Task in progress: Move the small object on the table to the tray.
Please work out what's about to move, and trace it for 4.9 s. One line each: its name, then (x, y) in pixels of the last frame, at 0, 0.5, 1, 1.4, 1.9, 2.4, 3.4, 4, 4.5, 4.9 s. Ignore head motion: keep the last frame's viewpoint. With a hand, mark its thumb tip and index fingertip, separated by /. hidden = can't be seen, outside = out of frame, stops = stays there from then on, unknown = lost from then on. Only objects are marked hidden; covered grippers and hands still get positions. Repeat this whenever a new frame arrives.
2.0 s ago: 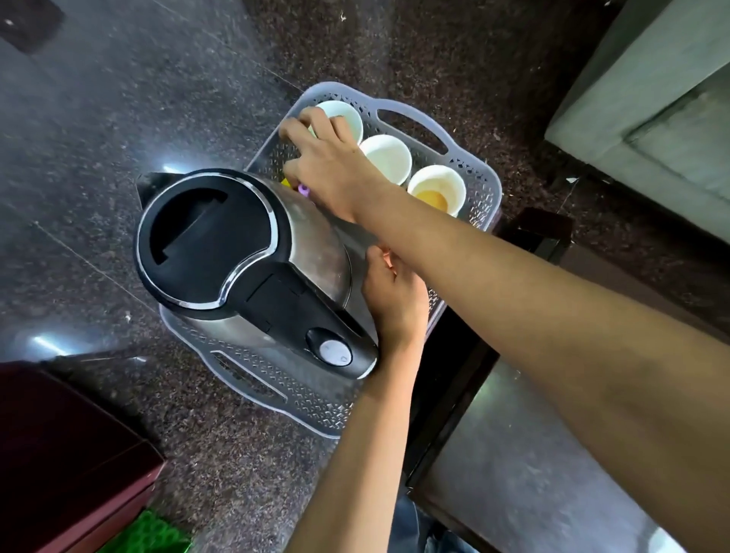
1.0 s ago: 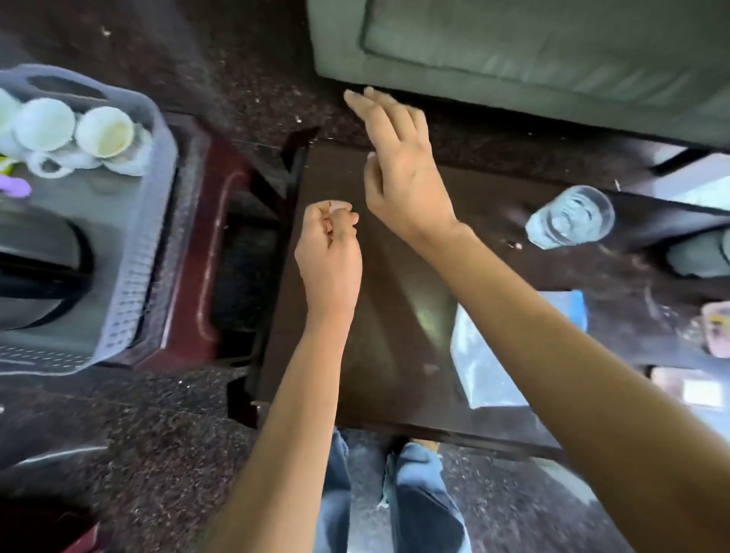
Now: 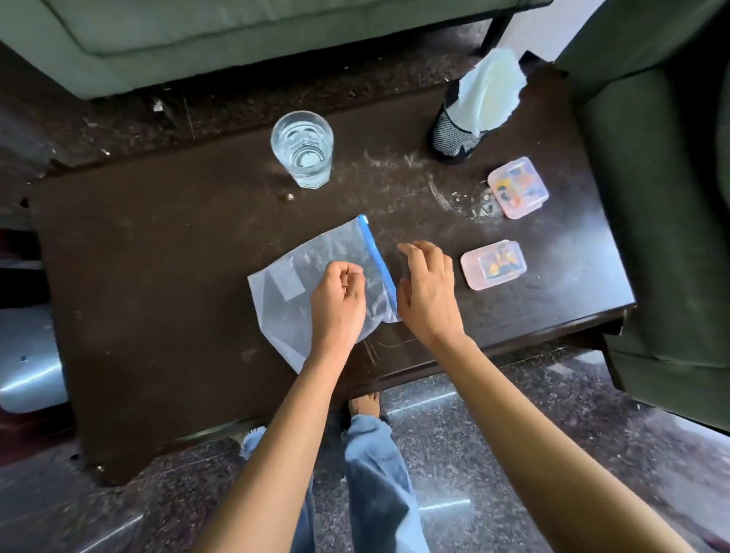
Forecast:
small pink-lidded plastic box: (493, 265) (503, 254) (453, 229) (440, 246) (440, 246) (440, 246) (41, 193) outside outside outside
small pink-lidded plastic box: (518, 187) (518, 187) (518, 187) (518, 187) (487, 209) (484, 225) stops
left hand: (355, 271)/(361, 272) (387, 264)/(391, 267) (398, 252)/(398, 248) (409, 252)/(405, 248) (408, 256)/(406, 253) (415, 261)/(412, 258) (109, 284)/(109, 280) outside outside outside
right hand: (413, 287)/(405, 251) (483, 282)/(471, 245) (445, 252)/(473, 216) (482, 251)/(491, 227) (501, 213)/(498, 207) (528, 222)/(525, 224) (85, 240)/(61, 172) outside outside outside

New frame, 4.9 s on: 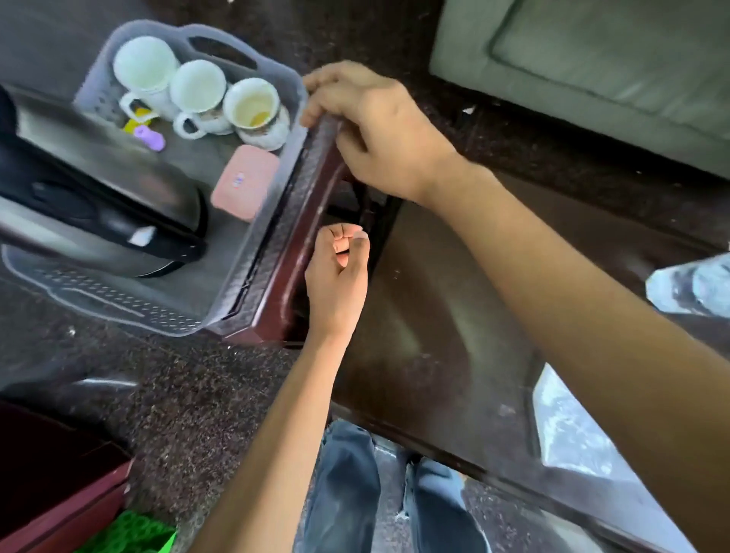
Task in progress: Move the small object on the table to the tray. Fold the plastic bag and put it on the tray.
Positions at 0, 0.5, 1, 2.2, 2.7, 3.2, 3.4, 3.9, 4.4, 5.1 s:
small pink-lidded plastic box: outside outside outside (339, 142) (289, 155) (238, 167) stops
clear plastic bag with blue zipper: (576, 431) (576, 431) (576, 431) (576, 431) (576, 431) (576, 431) (576, 431) (576, 431) (611, 404) (609, 412)
left hand: (360, 234)/(361, 230) (625, 333)/(627, 330) (723, 418)/(727, 418) (337, 234)/(338, 230) (307, 243)/(309, 239) (372, 253)/(373, 249) (455, 288)/(456, 281) (591, 399)/(600, 373) (590, 420)/(585, 369) (594, 412)/(562, 384)
right hand: (359, 132)/(314, 121) outside outside (370, 169)/(331, 109) unknown

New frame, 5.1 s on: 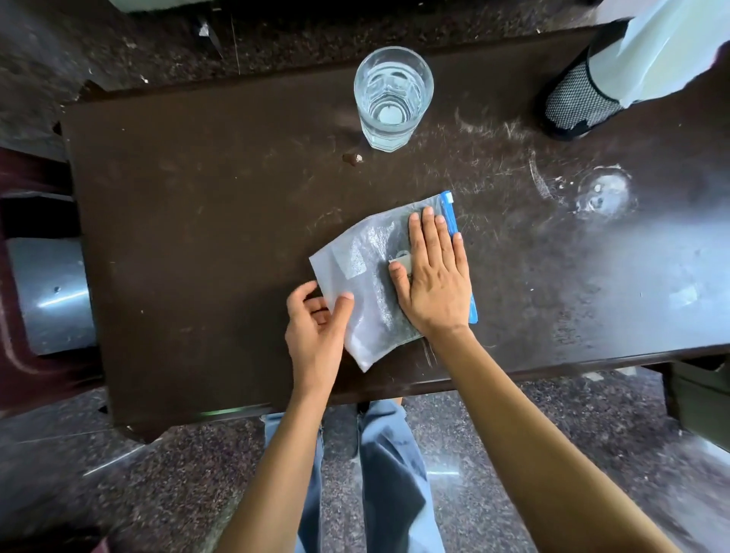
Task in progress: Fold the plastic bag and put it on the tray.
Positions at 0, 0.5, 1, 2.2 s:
clear plastic bag with blue zipper: (388, 279) (444, 270) (440, 255) outside
left hand: (348, 293)/(323, 280) (442, 257)/(422, 217) (440, 258)/(423, 223) outside
right hand: (396, 260)/(419, 218) (444, 254)/(454, 224) (470, 261)/(474, 252) (69, 211)/(62, 202)

